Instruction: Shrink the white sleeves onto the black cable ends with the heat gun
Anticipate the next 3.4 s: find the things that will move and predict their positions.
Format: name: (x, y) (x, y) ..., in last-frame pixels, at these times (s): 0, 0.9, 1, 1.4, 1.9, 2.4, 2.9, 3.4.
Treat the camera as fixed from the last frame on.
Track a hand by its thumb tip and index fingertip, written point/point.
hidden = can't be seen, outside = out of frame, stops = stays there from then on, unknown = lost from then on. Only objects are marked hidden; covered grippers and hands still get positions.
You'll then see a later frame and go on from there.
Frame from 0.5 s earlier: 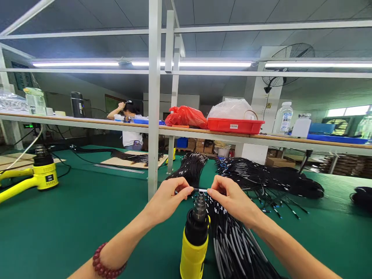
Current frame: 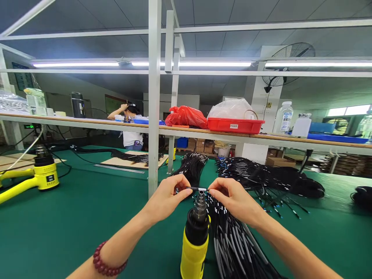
left hand: (194, 187)/(191, 194) (194, 184)/(190, 193) (192, 181)/(189, 196) (193, 185)/(190, 194) (191, 180)/(185, 200) (193, 180)/(188, 200) (194, 186)/(192, 191) (192, 185)/(190, 194)

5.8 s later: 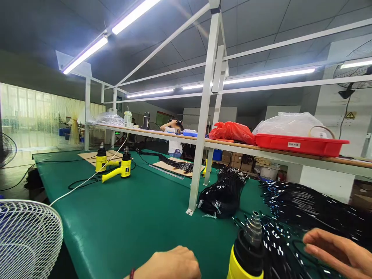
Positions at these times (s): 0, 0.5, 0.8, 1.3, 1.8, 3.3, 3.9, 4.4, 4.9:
black cable with white sleeve: hidden (239, 237) (271, 233) (264, 215) (261, 210) (256, 205) stops
left hand: outside (244, 244)/(232, 241) (278, 238)/(264, 235) (252, 215)/(248, 219) (252, 200)/(241, 215) (249, 197)/(242, 212) (247, 196)/(241, 213) (249, 197)/(245, 208) (251, 200)/(246, 209)

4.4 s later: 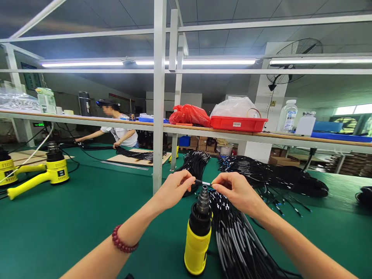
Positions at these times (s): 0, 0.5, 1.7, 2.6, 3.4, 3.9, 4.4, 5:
left hand: (197, 178)/(194, 188) (198, 180)/(195, 189) (198, 179)/(194, 186) (197, 176)/(188, 196) (201, 177)/(199, 184) (200, 177)/(197, 185) (199, 177)/(196, 186) (200, 177)/(197, 178)
right hand: (213, 185)/(211, 191) (212, 184)/(211, 193) (211, 186)/(215, 193) (212, 182)/(217, 195) (215, 184)/(221, 196) (213, 185)/(218, 198) (213, 183)/(219, 197) (214, 184)/(213, 194)

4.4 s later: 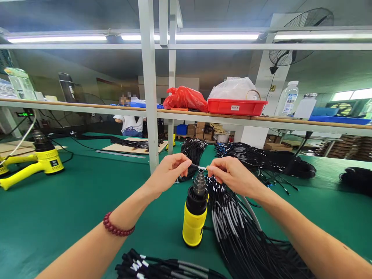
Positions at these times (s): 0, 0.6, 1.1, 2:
left hand: (194, 162)/(191, 170) (195, 161)/(192, 163) (196, 163)/(189, 173) (195, 161)/(186, 173)

